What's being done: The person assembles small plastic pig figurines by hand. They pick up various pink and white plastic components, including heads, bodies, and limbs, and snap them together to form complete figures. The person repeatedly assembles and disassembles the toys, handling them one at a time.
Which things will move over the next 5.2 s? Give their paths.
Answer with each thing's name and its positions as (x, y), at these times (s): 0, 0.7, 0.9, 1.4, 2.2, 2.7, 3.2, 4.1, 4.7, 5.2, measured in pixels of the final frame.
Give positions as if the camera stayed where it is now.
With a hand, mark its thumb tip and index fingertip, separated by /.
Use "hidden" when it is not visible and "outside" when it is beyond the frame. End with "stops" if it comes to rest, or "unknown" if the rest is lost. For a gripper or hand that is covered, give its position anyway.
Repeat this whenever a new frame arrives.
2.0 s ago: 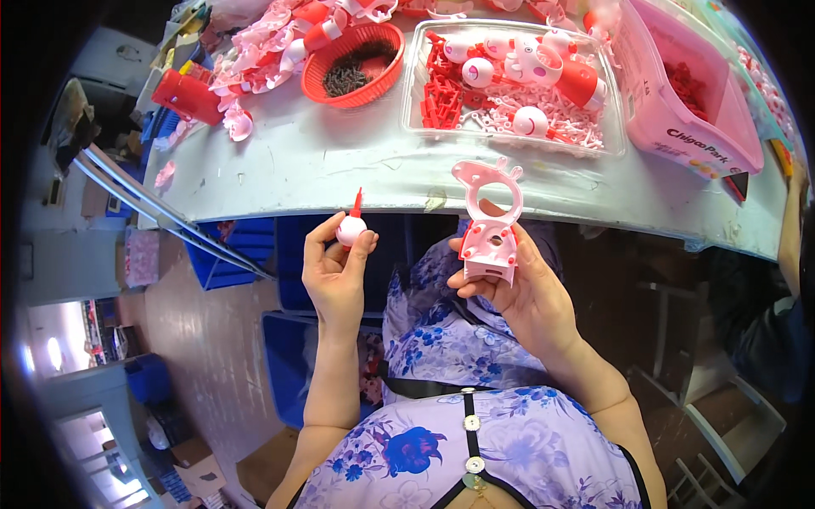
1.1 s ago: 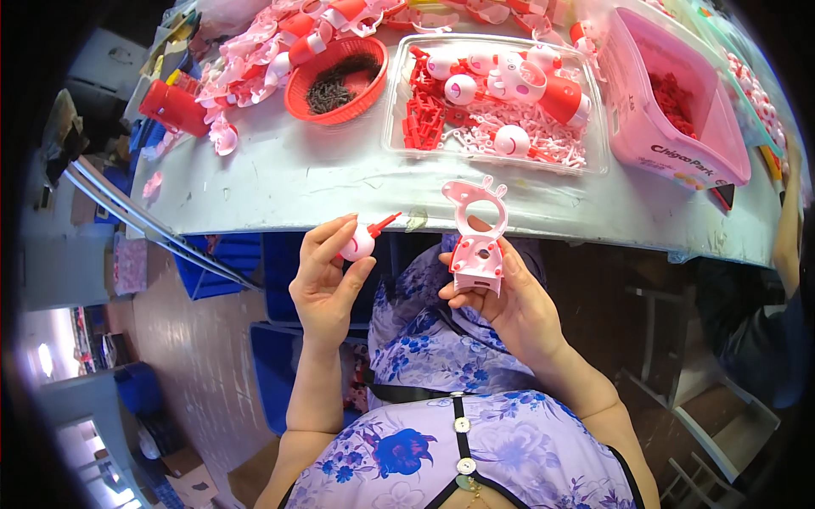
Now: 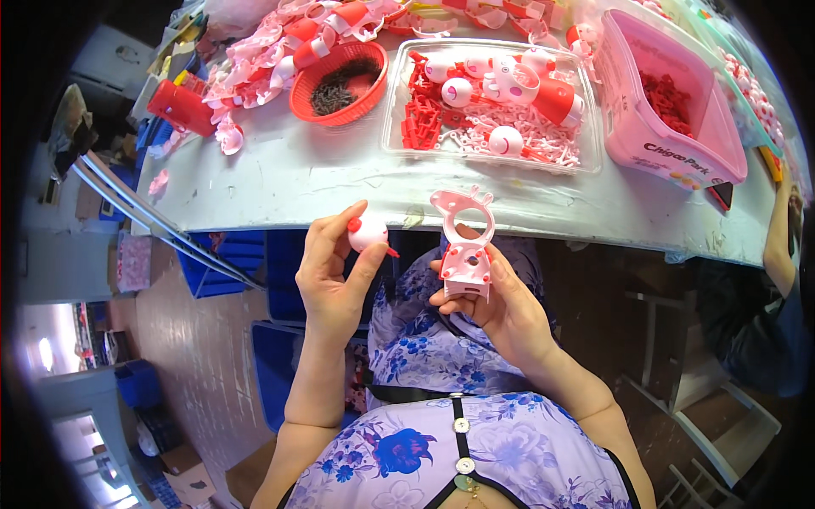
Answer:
pink pig front shell with face opening: (466, 244) (461, 244) (457, 245) (455, 255) (463, 254) (476, 246) (482, 237) (510, 215) stops
pig face ball with red stem: (368, 233) (339, 244) (342, 246) (347, 259) (443, 217) (487, 115) stops
small red plastic lever: hidden hidden hidden hidden hidden hidden hidden (490, 172) (501, 207) (516, 227)
left hand: (376, 246)/(357, 204) (349, 251)/(329, 235) (353, 249)/(334, 235) (354, 266)/(338, 247) (454, 243)/(420, 190) (487, 101)/(466, 95) (436, 147)/(426, 132) (474, 184)/(495, 148) (478, 218)/(491, 190) (483, 237)/(510, 212)

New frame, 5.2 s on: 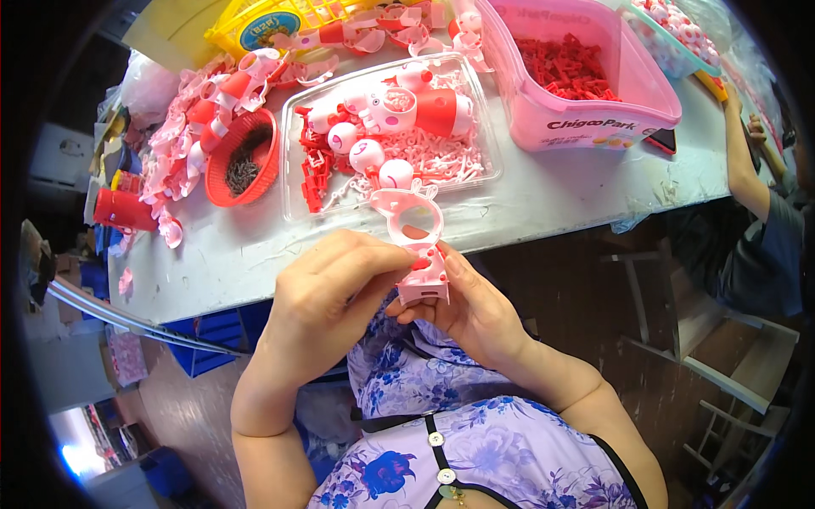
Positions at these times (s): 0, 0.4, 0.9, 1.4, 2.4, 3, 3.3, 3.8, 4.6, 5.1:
pink pig front shell with face opening: (422, 249) (426, 253) (438, 251) (437, 257) (431, 275) (429, 270) (425, 269) (429, 257) (440, 252) (430, 253)
pig face ball with red stem: (365, 157) (365, 157) (365, 157) (370, 173) (407, 250) (411, 247) (424, 240) (423, 228) (438, 227) (428, 228)
small red plastic lever: (419, 263) (429, 264) (440, 265) (439, 273) (426, 292) (423, 290) (428, 288) (433, 272) (443, 268) (433, 270)
left hand: (392, 281)/(405, 253) (418, 303)/(433, 278) (377, 154)/(357, 130) (374, 185)/(355, 140) (418, 271)/(402, 228) (413, 275)/(401, 241) (400, 262)/(395, 231) (416, 289)/(415, 271) (337, 192)/(330, 182) (333, 183)/(324, 175)
right hand: (456, 255)/(407, 241) (463, 255)/(410, 241) (477, 254)/(422, 250) (478, 263)/(427, 244) (457, 278)/(403, 260) (461, 279)/(415, 268) (472, 272)/(420, 265) (471, 257)/(418, 254) (480, 259)/(431, 250) (471, 261)/(423, 249)

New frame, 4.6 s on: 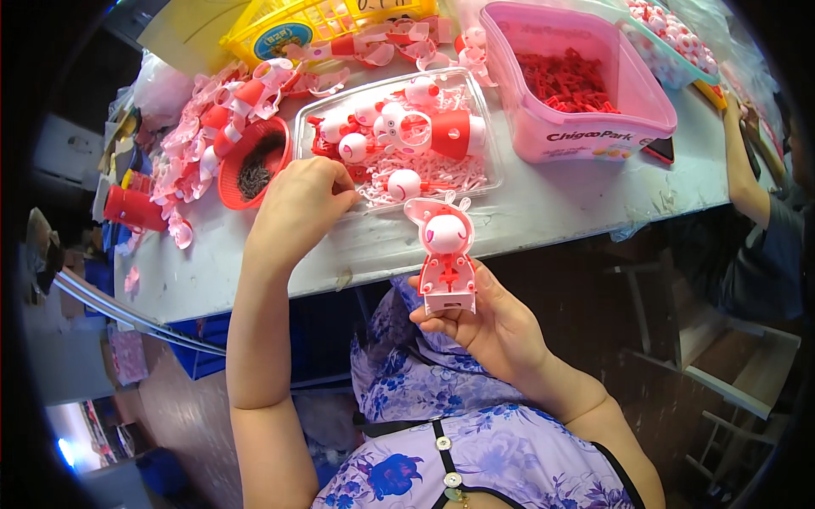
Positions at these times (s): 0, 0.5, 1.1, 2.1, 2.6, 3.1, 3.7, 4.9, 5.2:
pink pig front shell with face opening: (446, 258) (436, 259) (429, 256) (437, 256) (447, 257) (433, 257) (424, 270) stops
pig face ball with red stem: (444, 234) (435, 235) (427, 232) (424, 229) (443, 232) (429, 231) (412, 245) (408, 251) (407, 250)
small red plastic lever: (448, 274) (439, 275) (431, 272) (443, 272) (449, 272) (435, 272) (429, 285) (428, 289) (423, 290)
small pink pig arm: hidden hidden hidden (459, 258) (478, 258) (466, 256) (456, 260) stops
small pink pig arm: hidden hidden hidden hidden hidden (359, 168) (384, 281) (385, 274) (383, 274)
left hand: (348, 198)/(342, 189) (345, 190)/(336, 182) (349, 209)/(348, 198) (430, 266)/(432, 252) (375, 182)/(373, 173) (349, 182)/(351, 163) (382, 287)/(381, 276) (382, 308)/(399, 286) (380, 302)/(393, 285)
right hand: (484, 265)/(437, 256) (475, 266)/(430, 255) (467, 264)/(426, 254) (469, 261)/(420, 258) (487, 262)/(440, 263) (476, 259)/(426, 263) (474, 259)/(415, 285) (478, 263)/(417, 281) (469, 268)/(414, 277)

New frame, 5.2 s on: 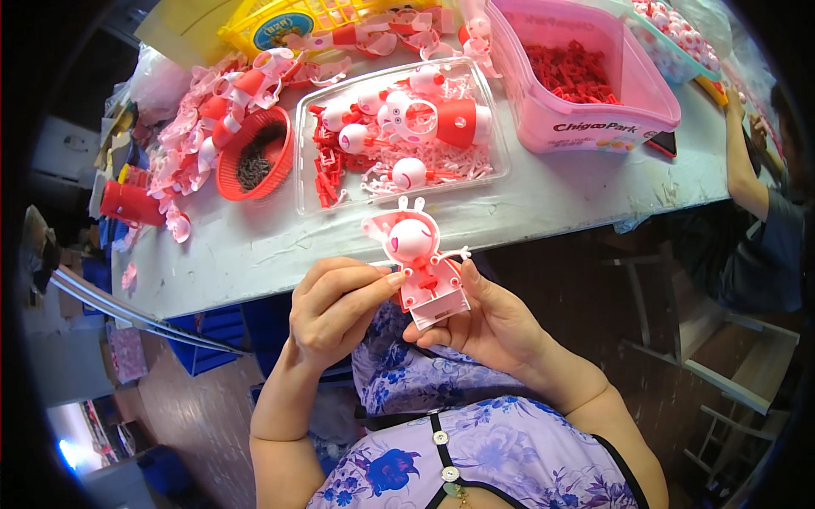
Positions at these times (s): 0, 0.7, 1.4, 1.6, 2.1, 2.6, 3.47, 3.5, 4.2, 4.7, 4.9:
pink pig front shell with face opening: (423, 263) (486, 232) (470, 238) (463, 241) (457, 239) (457, 238) (465, 239) (466, 239) (458, 240) stops
pig face ball with red stem: (410, 239) (489, 207) (472, 212) (465, 215) (456, 212) (457, 213) (464, 212) (464, 213) (459, 215) stops
small red plastic lever: (427, 280) (485, 249) (469, 256) (462, 258) stops
small pink pig arm: (456, 253) (520, 243) (503, 247) (497, 251) stops
small pink pig arm: (386, 265) (455, 234) (438, 240) (430, 245) stops
left hand: (382, 293)/(396, 275) (346, 159)/(349, 148) (345, 155)/(339, 148) (361, 131)/(358, 115) (363, 141)/(357, 126) (385, 179)/(381, 165) (335, 156)/(335, 145) (317, 148)/(317, 137) (263, 178)/(259, 162) (256, 155)/(255, 149) (257, 166)/(255, 158)
right hand: (473, 258)/(417, 268) (524, 243)/(471, 237) (507, 250)/(455, 241) (503, 249)/(445, 247) (497, 244)/(441, 243) (498, 247)/(443, 244) (501, 245)/(446, 247) (504, 245)/(448, 247) (497, 246)/(445, 247) unknown

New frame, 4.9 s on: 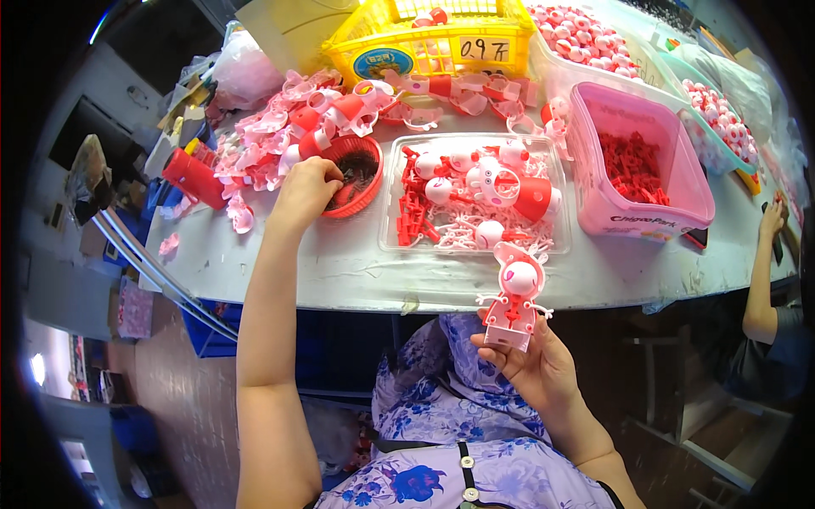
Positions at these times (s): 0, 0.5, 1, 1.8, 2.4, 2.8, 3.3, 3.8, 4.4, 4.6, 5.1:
pink pig front shell with face opening: (516, 299) (513, 299) (507, 301) (493, 300) (498, 303) (505, 304) (525, 312) (526, 311) (501, 315) (500, 316) (480, 307)
pig face ball with red stem: (518, 277) (516, 278) (510, 280) (497, 277) (497, 280) (514, 284) (535, 293) (536, 290) (512, 295) (511, 294) (491, 288)
small red plastic lever: (512, 313) (509, 313) (505, 316) (491, 315) (496, 316) (500, 316) (518, 327) (520, 325) (496, 329) (495, 330) (475, 320)
small pink pig arm: (542, 309) (539, 310) (534, 311) (522, 309) (520, 315) (530, 320) (547, 334) (549, 332) (526, 337) (524, 335) (502, 329)
small pink pig arm: (489, 298) (487, 299) (481, 301) (464, 300) (472, 298) (477, 297) (495, 304) (497, 302) (473, 307) (472, 306) (455, 298)
tiny dark metal spring: hidden hidden hidden (467, 292) (485, 310) (496, 321) hidden hidden hidden hidden hidden
pink and red pig back shell: (239, 214) (239, 214) (239, 214) (239, 214) (239, 214) (239, 214) (239, 214) (232, 212) (279, 240) (277, 242) (258, 244)
left hand: (336, 184)/(335, 176) (333, 184)/(332, 180) (343, 183)/(353, 171) (442, 294)/(459, 284) (484, 325)/(504, 314) (448, 288)/(461, 245) (227, 177)/(223, 172) (239, 211)/(231, 208) (281, 253)/(264, 229) (276, 262)/(264, 237) (258, 266)/(241, 246)
right hand: (545, 312)/(501, 304) (541, 313)/(499, 305) (539, 314)/(492, 305) (528, 309)/(479, 302) (519, 319)/(480, 298) (528, 326)/(483, 298) (546, 347)/(496, 305) (549, 343)/(500, 302) (520, 349)/(476, 307) (515, 346)/(474, 305) (499, 339)/(456, 297)

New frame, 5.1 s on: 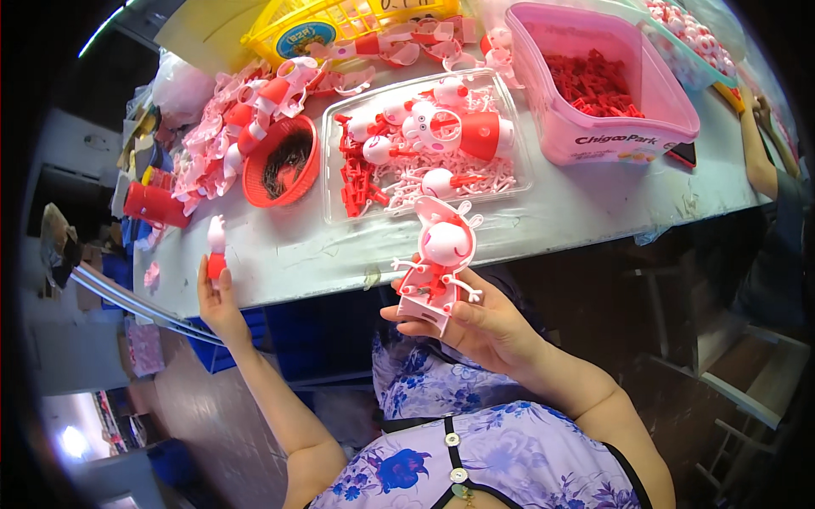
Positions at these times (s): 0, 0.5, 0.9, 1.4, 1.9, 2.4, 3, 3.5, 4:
pink pig front shell with face opening: (437, 268) (399, 222) (395, 223) (399, 215) (400, 216) (393, 217) (396, 218) (391, 215) (407, 214)
pig face ball with red stem: (446, 244) (405, 204) (385, 203) (389, 197) (390, 199) (382, 199) (384, 200) (380, 196) hidden
small pink pig arm: (466, 289) (401, 263) (375, 263) (383, 254) (381, 259) (377, 260) (380, 265) (374, 262) (390, 257)
pink and red pig back shell: (216, 251) (330, 222) (347, 205) (366, 202) (360, 199) (357, 198) (345, 201) (349, 200) (378, 204)
left hand: (226, 271)/(208, 257) (324, 303)/(295, 225) (319, 289)/(293, 216) (335, 274)/(307, 211) (328, 275)/(310, 208) (329, 275)/(305, 206) (318, 289)/(296, 214) (323, 289)/(293, 215) (343, 280)/(316, 220)
right hand: (458, 303)/(414, 260) (383, 283)/(388, 211) (365, 287)/(383, 204) (372, 276)/(389, 201) (369, 283)/(387, 204) (366, 284)/(384, 204) (370, 286)/(382, 208) (364, 285)/(382, 207) (377, 283)/(391, 206)

